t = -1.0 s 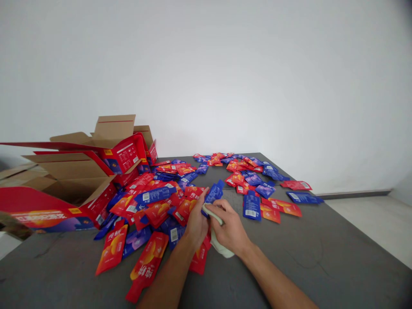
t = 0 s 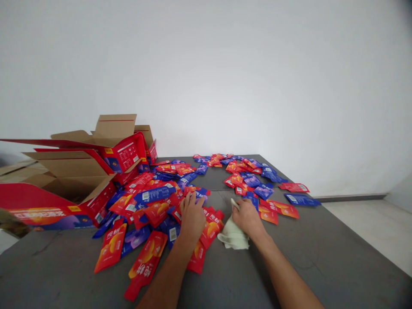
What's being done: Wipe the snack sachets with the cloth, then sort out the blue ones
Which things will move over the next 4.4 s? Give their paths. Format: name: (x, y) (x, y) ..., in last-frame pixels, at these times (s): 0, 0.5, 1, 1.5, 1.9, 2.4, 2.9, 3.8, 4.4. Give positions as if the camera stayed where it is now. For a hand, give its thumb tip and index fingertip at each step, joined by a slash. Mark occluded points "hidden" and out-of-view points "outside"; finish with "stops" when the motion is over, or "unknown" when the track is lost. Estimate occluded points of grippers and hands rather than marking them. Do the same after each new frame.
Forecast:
pale cloth: (234, 233) (239, 233) (226, 248) (223, 234) (223, 240) (209, 218) (221, 234) (221, 235) (231, 240)
blue snack sachet: (252, 201) (249, 200) (215, 207) (215, 201) (214, 205) (214, 200) (209, 201) (216, 207) (197, 194)
red snack sachet: (268, 215) (267, 215) (232, 211) stops
left hand: (200, 209)/(206, 198) (222, 227)/(229, 223) (204, 215)/(208, 216) (213, 207)/(213, 201) (210, 201)/(212, 193) (206, 199)/(208, 191) (206, 204)/(200, 190) (208, 199)/(213, 193) (203, 210)/(208, 200)
right hand: (236, 207)/(235, 207) (241, 213)/(242, 206) (221, 217)/(217, 214) (225, 205)/(222, 207) (216, 209)/(209, 202) (213, 221)/(200, 216) (222, 206)/(219, 202) (218, 209)/(210, 201) (228, 210)/(224, 206)

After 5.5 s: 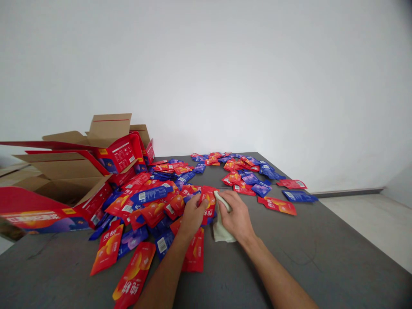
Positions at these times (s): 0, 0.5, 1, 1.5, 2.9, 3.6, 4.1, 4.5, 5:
pale cloth: (221, 227) (221, 231) (219, 235) (212, 243) (233, 242) stops
heap of red and blue sachets: (176, 209) (176, 209) (176, 209) (176, 209) (185, 214) (181, 208) (183, 187) (182, 178) (182, 178)
left hand: (209, 200)/(208, 199) (211, 219)/(212, 192) (202, 206)/(198, 187) (199, 194)/(208, 196) (218, 246)/(213, 211) (200, 228)/(198, 204) (195, 202)/(194, 187) (192, 189)/(192, 181) (205, 188)/(206, 180)
right hand: (222, 201)/(215, 194) (219, 205)/(211, 197) (213, 217)/(202, 213) (206, 217)/(197, 211) (217, 223)/(204, 206) (203, 225)/(197, 202) (197, 202)/(194, 186) (194, 194)/(192, 180) (208, 191)/(203, 181)

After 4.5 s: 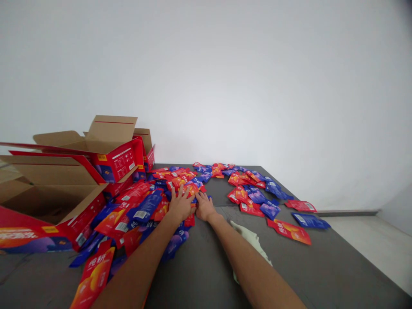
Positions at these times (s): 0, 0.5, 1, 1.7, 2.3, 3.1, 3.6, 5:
pale cloth: (251, 242) (251, 242) (251, 242) (251, 242) (251, 242) (251, 242) (232, 292) (226, 247)
red snack sachet: (291, 232) (291, 232) (291, 232) (288, 234) (283, 272) outside stops
blue snack sachet: (311, 221) (311, 221) (311, 221) (313, 220) (293, 234) (286, 259) stops
red snack sachet: (301, 206) (301, 206) (301, 206) (297, 204) (276, 215) (264, 225) stops
bunch of red and blue sachets: (253, 200) (253, 200) (254, 197) (255, 201) (242, 219) (227, 230) (227, 230) hidden
left hand: (196, 206)/(196, 195) (211, 206)/(212, 195) (260, 212)/(256, 195) (279, 225)/(269, 205) (263, 256)/(255, 229) (218, 250)/(228, 246) unknown
right hand: (197, 211)/(195, 194) (213, 209)/(209, 196) (264, 209)/(259, 198) (281, 210)/(281, 204) (266, 231)/(263, 220) (239, 251)/(237, 247) (238, 284)/(230, 275) (239, 246)/(229, 230)

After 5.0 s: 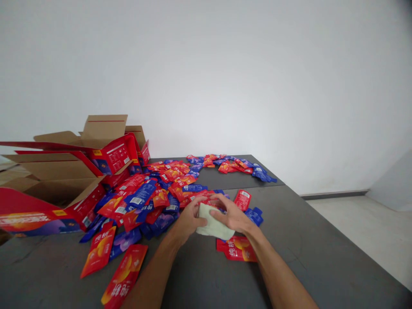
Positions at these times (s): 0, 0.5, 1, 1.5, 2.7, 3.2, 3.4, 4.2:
pale cloth: (214, 224) (214, 208) (214, 201) (208, 203) (203, 211) (205, 208) (203, 212) (220, 206)
red snack sachet: hidden (204, 198) (203, 198) (201, 213) hidden (198, 208) (198, 204) (177, 205)
left hand: (208, 223)/(208, 199) (202, 199)/(206, 193) (202, 206)/(204, 199) (201, 226)/(205, 193) unknown
right hand: (215, 214)/(208, 204) (215, 206)/(213, 199) (216, 202)/(218, 191) (211, 210)/(205, 198) (204, 219)/(198, 207) (207, 216)/(201, 204) (204, 219)/(199, 206) (220, 207)/(219, 198)

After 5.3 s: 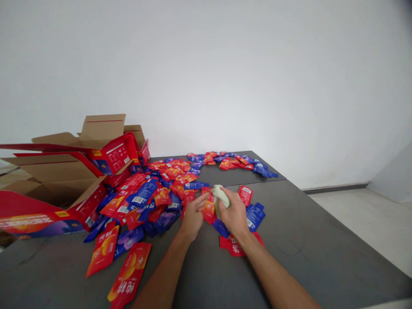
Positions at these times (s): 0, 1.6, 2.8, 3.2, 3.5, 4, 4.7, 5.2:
pale cloth: (220, 198) (208, 210) (206, 206) (206, 207) (214, 200) (219, 199) stops
red snack sachet: (207, 207) (201, 198) (209, 194) (210, 194) (205, 204) (205, 205) (204, 201) (197, 196)
left hand: (207, 215)/(212, 194) (197, 195)/(199, 191) (205, 209)/(205, 195) (204, 215)/(205, 193) (205, 216)/(207, 192) (206, 216)/(208, 194) (207, 215)/(207, 193) (200, 198)/(198, 204)
right hand: (220, 201)/(217, 190) (208, 211)/(205, 199) (209, 212)/(203, 201) (208, 212)/(202, 202) (215, 205)/(212, 192) (219, 202)/(217, 189) (221, 198)/(222, 189) (217, 199)/(219, 190)

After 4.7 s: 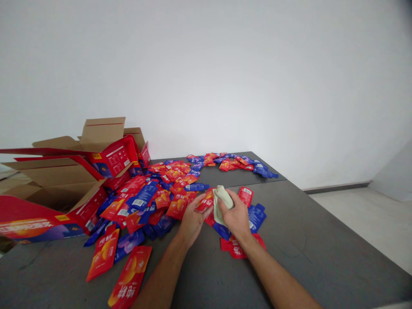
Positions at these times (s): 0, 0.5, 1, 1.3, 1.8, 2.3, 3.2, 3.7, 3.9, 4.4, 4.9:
pale cloth: (221, 202) (219, 202) (211, 208) (209, 210) (214, 210) (222, 207) (211, 206) (216, 200) (206, 210) (216, 206) (210, 209)
red snack sachet: (205, 203) (198, 198) (205, 213) (202, 213) (196, 196) hidden hidden hidden hidden hidden hidden
red snack sachet: hidden (205, 215) (205, 215) (205, 215) (205, 215) (209, 216) (202, 199) (206, 210) (207, 198) (201, 203) (202, 209)
left hand: (208, 216)/(207, 195) (200, 200)/(199, 206) (203, 198)/(209, 198) (200, 197)/(209, 198) (199, 202)/(196, 188) (201, 224)/(214, 206) (202, 207)/(202, 193) (206, 218)/(211, 197) (202, 217)/(206, 195) (198, 201)/(195, 190) (201, 197)/(207, 198)
right hand: (222, 199)/(223, 190) (218, 201)/(219, 192) (213, 209)/(209, 197) (210, 213)/(205, 201) (216, 210)/(210, 202) (223, 206)/(222, 198) (213, 211)/(207, 200) (218, 207)/(213, 194) (209, 217)/(201, 209) (216, 206)/(215, 196) (211, 211)/(206, 199)

